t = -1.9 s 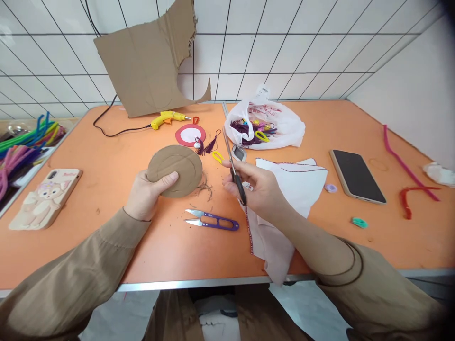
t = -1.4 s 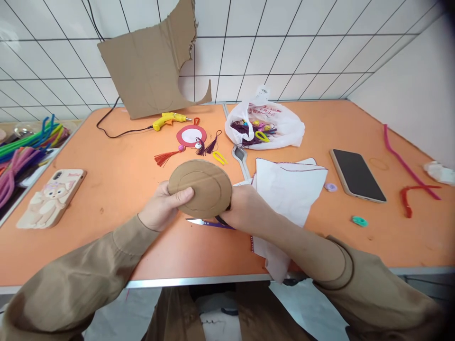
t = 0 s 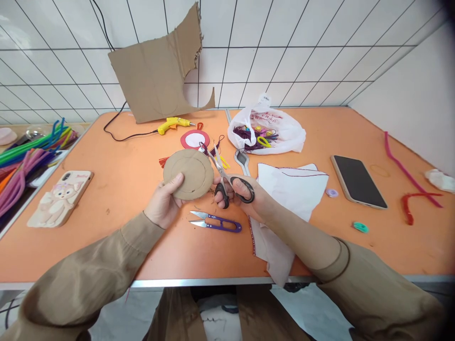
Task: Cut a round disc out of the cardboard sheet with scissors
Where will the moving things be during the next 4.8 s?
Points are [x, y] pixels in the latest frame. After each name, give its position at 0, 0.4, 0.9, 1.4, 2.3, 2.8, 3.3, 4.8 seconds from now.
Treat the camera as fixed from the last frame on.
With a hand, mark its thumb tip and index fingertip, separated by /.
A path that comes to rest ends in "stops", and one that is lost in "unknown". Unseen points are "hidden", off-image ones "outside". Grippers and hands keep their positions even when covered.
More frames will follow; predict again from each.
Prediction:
round cardboard disc: [188, 174] [189, 174] [186, 171] [187, 171] [189, 172] [187, 171] [176, 163] [180, 171]
black-handled scissors: [224, 177] [223, 176] [224, 177] [222, 180] [221, 180] [221, 183] [218, 192] [219, 189]
left hand: [186, 172]/[190, 168] [187, 172]/[191, 169] [193, 182]/[192, 171] [195, 183]/[190, 171] [196, 184]/[194, 172] [195, 183]/[192, 172] [183, 172]/[181, 167] [179, 171]/[184, 165]
right hand: [232, 181]/[218, 185] [228, 185]/[216, 183] [227, 187]/[215, 183] [226, 192]/[212, 187] [225, 192]/[213, 188] [227, 193]/[214, 189] [235, 187]/[213, 206] [236, 193]/[214, 203]

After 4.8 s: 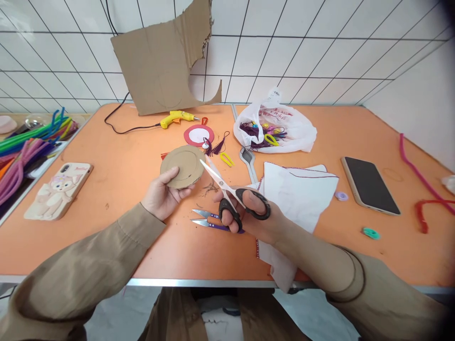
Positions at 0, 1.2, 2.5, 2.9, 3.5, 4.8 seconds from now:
round cardboard disc: [183, 167] [190, 171] [186, 186] [204, 189] [206, 204] [157, 159]
black-handled scissors: [225, 188] [227, 183] [227, 180] [212, 176] [184, 167] [178, 189]
purple thread snips: [216, 221] [216, 221] [216, 221] [216, 221] [216, 221] [191, 233]
left hand: [182, 167]/[187, 160] [195, 176]/[196, 170] [180, 173]/[189, 167] [196, 182]/[201, 175] [188, 191]/[194, 189] [146, 148]/[153, 153]
right hand: [244, 192]/[218, 202] [245, 190]/[219, 197] [219, 192]/[233, 187] unknown

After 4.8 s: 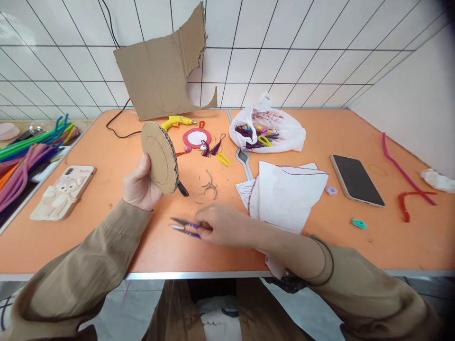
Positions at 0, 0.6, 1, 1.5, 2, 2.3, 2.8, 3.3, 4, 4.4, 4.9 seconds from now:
round cardboard disc: [160, 158] [164, 158] [191, 169] [203, 182] [191, 168] [192, 167] [200, 178] [198, 177] [195, 189] [194, 189] [192, 196]
black-handled scissors: [180, 186] [181, 185] [197, 196] [213, 214] [219, 168] [228, 158] [232, 156] [228, 160] [220, 167] [228, 172] [222, 183]
purple thread snips: [193, 228] [196, 216] [198, 220] stops
left hand: [150, 149]/[156, 153] [154, 151]/[161, 150] [183, 163]/[186, 160] [192, 172]/[201, 171] [183, 164]/[184, 158] [186, 166]/[185, 159] [196, 177]/[199, 167] [196, 176]/[196, 169] [196, 178]/[193, 163] [197, 183]/[195, 177] [197, 188]/[199, 179]
right hand: [202, 225]/[211, 232] [195, 214]/[204, 223] [207, 180]/[202, 192] [208, 200]/[202, 186] [223, 175]/[214, 177] [220, 178]/[218, 161] [222, 174]/[228, 157] [218, 181]/[224, 158] [213, 189]/[217, 168] [227, 195]/[219, 175] [237, 191]/[222, 184]

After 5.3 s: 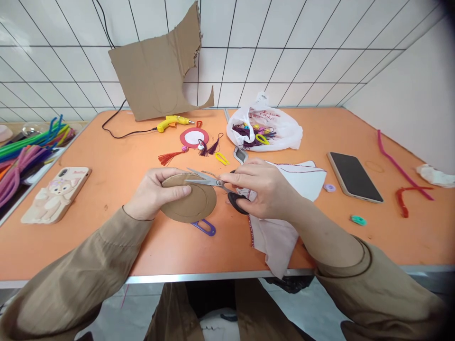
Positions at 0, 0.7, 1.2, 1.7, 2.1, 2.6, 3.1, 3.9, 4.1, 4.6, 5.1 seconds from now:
round cardboard disc: [188, 197] [187, 199] [187, 199] [187, 200] [188, 200] [189, 201] [190, 204] [190, 206] [190, 207] [190, 205] [195, 201]
left hand: [195, 187]/[197, 180] [196, 189]/[198, 181] [195, 189]/[199, 183] [195, 191]/[199, 185] [196, 190]/[200, 184] [197, 193]/[202, 186] [198, 196]/[204, 187] [199, 196]/[204, 188] [199, 197]/[204, 189] [199, 197]/[201, 192] [200, 183]/[200, 183]
right hand: [235, 189]/[219, 182] [231, 195]/[224, 197] [230, 197]/[226, 200] [235, 194]/[225, 199] [238, 196]/[223, 194] [235, 196]/[220, 191] [238, 197]/[228, 201] [237, 197]/[225, 198] [238, 197]/[226, 200] [240, 192]/[224, 196] [218, 194]/[211, 175]

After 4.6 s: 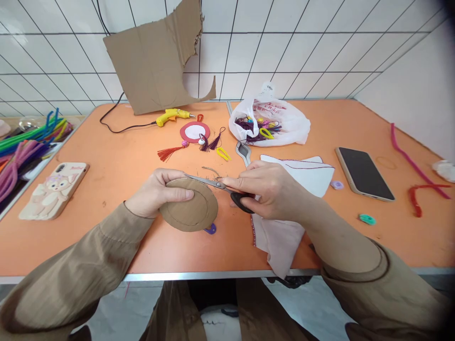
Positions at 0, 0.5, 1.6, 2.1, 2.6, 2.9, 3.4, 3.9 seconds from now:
round cardboard disc: [188, 204] [194, 199] [204, 183] [204, 173] [208, 166] [207, 165] [207, 164] [201, 198]
black-handled scissors: [220, 186] [224, 172] [232, 161] [233, 159] [238, 154] [237, 153] [242, 151] [229, 173]
left hand: [198, 195]/[201, 189] [199, 180]/[200, 180] [187, 166]/[203, 166] [198, 175]/[197, 182] [202, 180]/[198, 187] [201, 177]/[198, 184] [199, 178]/[195, 186] [200, 188]/[208, 182]
right hand: [242, 190]/[225, 194] [219, 192]/[211, 171] [222, 177]/[220, 160] [223, 177]/[220, 154] [228, 169]/[226, 156] [227, 172]/[227, 157] [231, 168]/[231, 155] [222, 192]/[213, 173]

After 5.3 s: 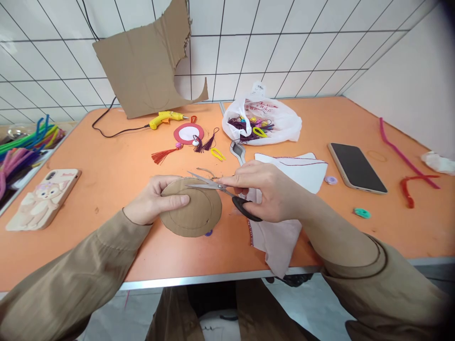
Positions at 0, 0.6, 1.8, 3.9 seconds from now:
left hand: [194, 198]/[204, 189] [191, 203]/[206, 190] [188, 203]/[204, 191] [192, 208]/[207, 192]
right hand: [236, 197]/[219, 195] [236, 200]/[223, 201] stops

